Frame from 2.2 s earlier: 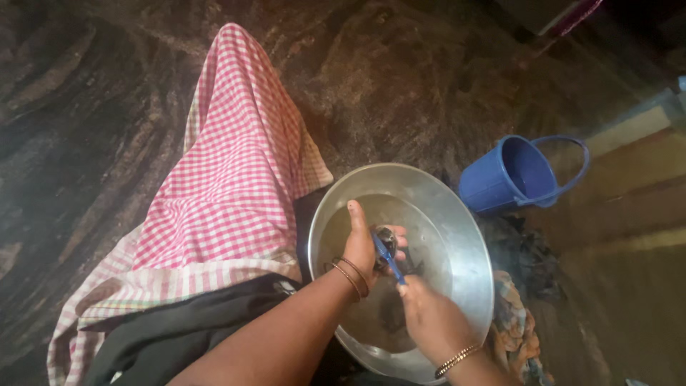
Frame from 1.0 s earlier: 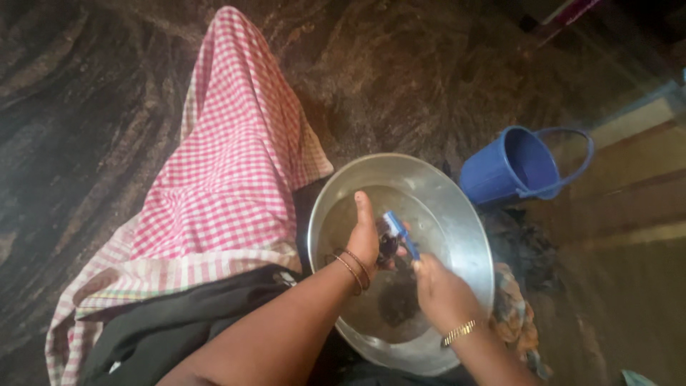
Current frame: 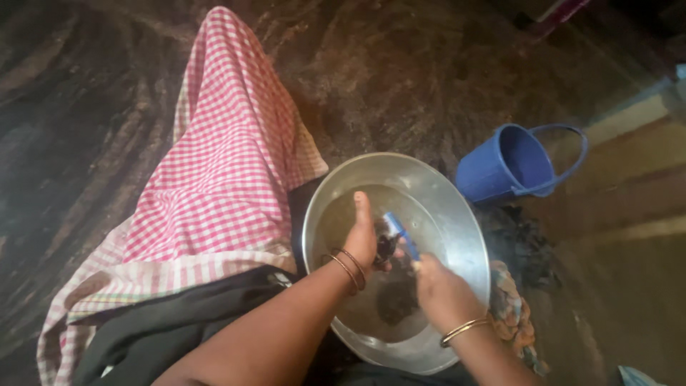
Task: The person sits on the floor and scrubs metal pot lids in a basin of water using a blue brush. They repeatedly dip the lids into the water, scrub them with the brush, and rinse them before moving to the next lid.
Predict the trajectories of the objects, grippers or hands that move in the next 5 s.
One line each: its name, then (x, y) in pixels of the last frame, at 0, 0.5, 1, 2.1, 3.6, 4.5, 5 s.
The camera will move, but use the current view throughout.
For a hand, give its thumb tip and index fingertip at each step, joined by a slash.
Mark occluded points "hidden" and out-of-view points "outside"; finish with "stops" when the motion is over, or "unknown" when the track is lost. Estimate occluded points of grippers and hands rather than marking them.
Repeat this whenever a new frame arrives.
blue toothbrush: (409, 247) (407, 245) (402, 251) (405, 247) (408, 256) (401, 264) (400, 263)
left hand: (356, 195)/(400, 229) (353, 197)/(399, 229) (353, 197)/(404, 230) (356, 196)/(403, 230) (382, 205)/(409, 238) (378, 205)/(407, 241) (369, 201)/(404, 242)

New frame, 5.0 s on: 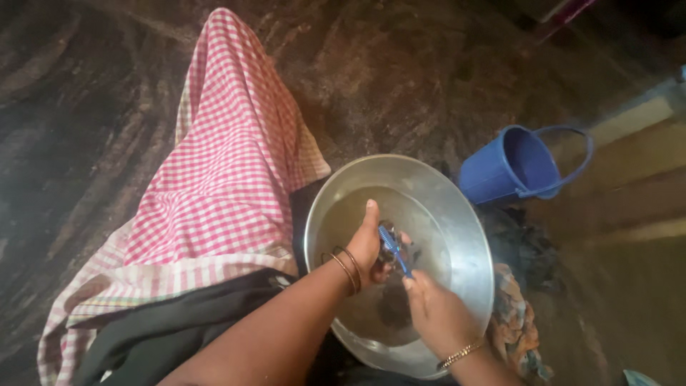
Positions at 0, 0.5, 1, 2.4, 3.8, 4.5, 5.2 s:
blue toothbrush: (400, 262) (400, 257) (400, 256) (404, 249) (415, 243) (391, 261) (389, 254)
small dark round metal lid: (389, 242) (390, 239) (389, 238) (385, 244) (392, 244) (372, 218) (376, 218)
left hand: (368, 199)/(403, 241) (364, 197)/(403, 239) (359, 196)/(400, 235) (361, 198)/(401, 237) (375, 199)/(408, 240) (347, 190)/(382, 209) (364, 193)/(384, 203)
right hand: (411, 273)/(411, 269) (411, 273)/(411, 269) (410, 271)/(411, 266) (415, 271)/(416, 271) (420, 265)/(421, 265) (403, 283)/(406, 281) (401, 270)/(395, 279)

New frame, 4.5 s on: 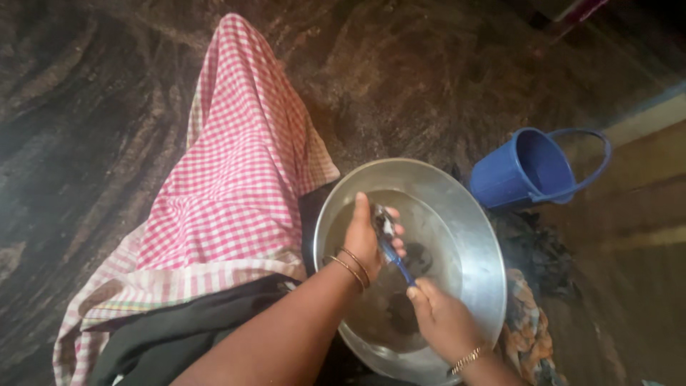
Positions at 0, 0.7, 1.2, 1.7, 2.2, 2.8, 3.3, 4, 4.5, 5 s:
blue toothbrush: (402, 268) (400, 261) (399, 258) (404, 266) (398, 263) (399, 262) (400, 267) (395, 265) (411, 257) (413, 257)
small dark round metal lid: (383, 225) (387, 225) (388, 225) (384, 225) (385, 227) (392, 236) (385, 227) (388, 237) (383, 226) (387, 222)
left hand: (357, 197)/(393, 216) (374, 199)/(395, 210) (377, 202)/(393, 214) (372, 201)/(391, 211) (374, 205)/(394, 216) (381, 209)/(400, 221) (375, 205)/(395, 215) (376, 211)/(400, 221) (365, 207)/(392, 211) (372, 201)/(395, 210)
right hand: (413, 291)/(417, 289) (411, 278)/(406, 287) (408, 275)/(404, 289) (414, 278)/(410, 295) (410, 282)/(407, 300) (412, 281)/(408, 299) (408, 282)/(405, 301) (410, 283)/(405, 298) (417, 278)/(410, 292) (421, 275)/(419, 295)

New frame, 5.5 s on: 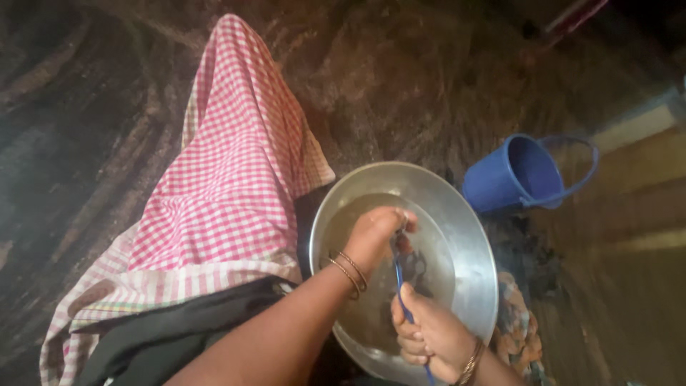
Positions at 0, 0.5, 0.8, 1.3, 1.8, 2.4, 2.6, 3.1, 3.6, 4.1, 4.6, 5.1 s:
blue toothbrush: (401, 284) (413, 268) (397, 293) (421, 277) (400, 263) (411, 246) (398, 256) (397, 258) (402, 250) (412, 242) (403, 246) (396, 252)
small dark round metal lid: (399, 228) (399, 238) (399, 244) (393, 241) (388, 237) (388, 241) (387, 237) (388, 236) (387, 240) (389, 241) (383, 241) (383, 236)
left hand: (400, 217)/(411, 223) (406, 225)/(409, 238) (401, 229)/(411, 239) (409, 237)/(410, 250) (374, 210)/(413, 226) (365, 203)/(401, 230) (362, 201)/(403, 230) (359, 200)/(406, 231) (356, 197)/(402, 227) (361, 201)/(401, 228) (354, 198)/(401, 229) (352, 199)/(399, 230)
right hand: (417, 294)/(401, 307) (419, 279)/(416, 286) (408, 299)/(399, 327) (421, 283)/(421, 286) (417, 280)/(412, 291) (419, 263)/(416, 283) (412, 270)/(411, 280) (408, 268)/(410, 280) (412, 266)/(415, 273) (416, 262)/(416, 277) (416, 263)/(413, 274) (408, 267)/(410, 278)

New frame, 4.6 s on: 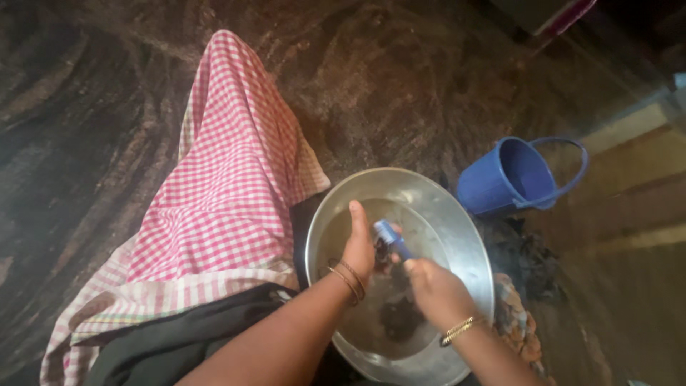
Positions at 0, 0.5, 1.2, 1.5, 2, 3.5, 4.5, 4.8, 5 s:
blue toothbrush: (402, 251) (395, 257) (398, 263) (391, 265) (401, 259) (456, 282) (411, 277) (407, 281) (393, 307)
small dark round metal lid: (382, 247) (381, 242) (386, 243) (384, 240) (382, 246) hidden hidden hidden (329, 263)
left hand: (351, 207)/(399, 234) (349, 207)/(396, 235) (353, 207)/(399, 237) (354, 208)/(398, 237) (353, 206)/(399, 236) (348, 309)/(361, 287) (342, 276)/(338, 267) (343, 288)/(342, 285) (335, 276)/(326, 254)
right hand: (415, 267)/(413, 278) (407, 271)/(411, 283) (406, 273)/(409, 278) (401, 274)/(406, 286) (407, 275)/(409, 283) (464, 301)/(450, 313) (416, 302)/(411, 285) (413, 297)/(407, 282) (400, 319)/(395, 292)

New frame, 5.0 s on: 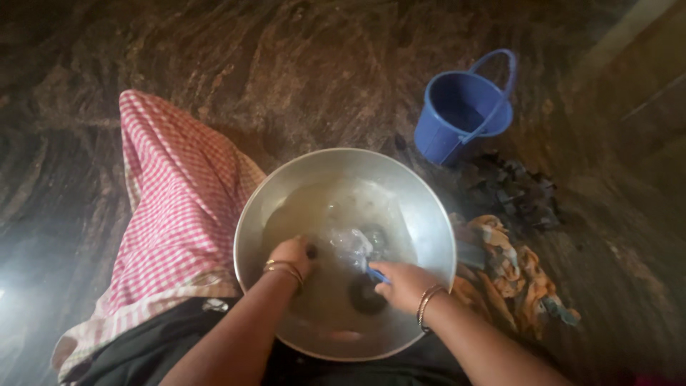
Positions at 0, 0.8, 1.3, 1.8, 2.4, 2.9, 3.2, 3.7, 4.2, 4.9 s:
blue toothbrush: (375, 273) (377, 235) (410, 222) (415, 245) (406, 254) (538, 220) (549, 259) (509, 250) (483, 250) (499, 236)
small dark round metal lid: (311, 251) (326, 248) (338, 247) (376, 264) (447, 265) (490, 265) (512, 265) hidden hidden hidden
small dark round metal lid: hidden hidden hidden hidden hidden hidden hidden (362, 290) (355, 287) (339, 253)
left hand: (319, 261)/(308, 243) (327, 264)/(329, 254) (317, 235)/(331, 229) (358, 248)/(370, 242) (334, 292)/(330, 271) (340, 302)/(333, 278) (360, 303)/(365, 261) (365, 308)/(354, 268) (356, 302)/(345, 290) (334, 253)/(340, 231)
right hand: (383, 283)/(376, 258) (397, 265)/(389, 250) (429, 253)/(419, 245) (407, 272)/(411, 259) (414, 272)/(422, 271) (507, 241)/(506, 241) (527, 269)/(525, 269) (516, 268)/(515, 258) (497, 269)/(485, 252) (510, 265)/(515, 255)

